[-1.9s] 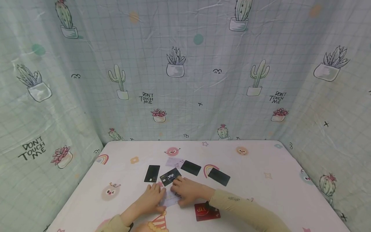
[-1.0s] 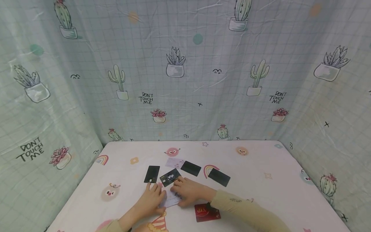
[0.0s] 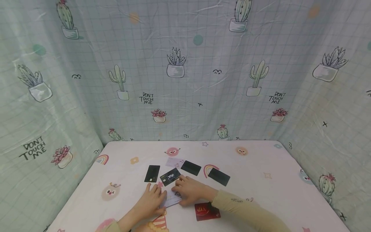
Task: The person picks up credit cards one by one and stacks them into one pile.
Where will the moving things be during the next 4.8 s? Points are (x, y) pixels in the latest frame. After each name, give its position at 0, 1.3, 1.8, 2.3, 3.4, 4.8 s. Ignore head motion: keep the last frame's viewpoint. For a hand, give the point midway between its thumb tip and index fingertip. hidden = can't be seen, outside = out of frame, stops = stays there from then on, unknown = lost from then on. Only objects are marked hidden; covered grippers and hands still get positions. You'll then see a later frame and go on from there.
pale lavender credit card: (172, 198) (172, 199) (173, 199) (176, 200) (182, 205) (197, 208)
left hand: (164, 202) (165, 204) (166, 205) (168, 206) (174, 209) (188, 213)
right hand: (173, 198) (174, 198) (175, 198) (178, 200) (185, 205) (200, 209)

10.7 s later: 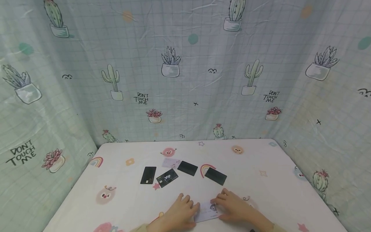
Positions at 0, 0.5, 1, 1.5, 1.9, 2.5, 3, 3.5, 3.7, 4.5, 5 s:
left hand: (197, 216) (198, 216) (197, 216) (195, 215) (195, 208) (200, 193) (202, 184) (204, 178) (205, 176) (207, 173) (209, 173)
right hand: (213, 211) (212, 212) (212, 212) (216, 206) (220, 201) (223, 191) (224, 185) (224, 179) (223, 178) (220, 177) (219, 178)

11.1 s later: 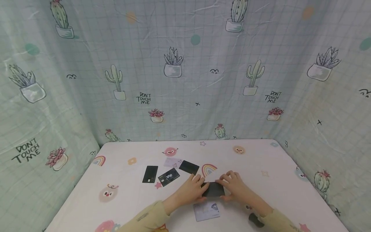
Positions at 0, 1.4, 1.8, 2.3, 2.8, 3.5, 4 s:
plain black credit card: (213, 189) (207, 201) (207, 206) (208, 208) (208, 209) stops
left hand: (207, 192) (201, 206) (201, 210) (202, 212) (202, 214) (201, 215) (199, 211)
right hand: (217, 190) (214, 200) (214, 203) (214, 206) (214, 209) (214, 210) (214, 212)

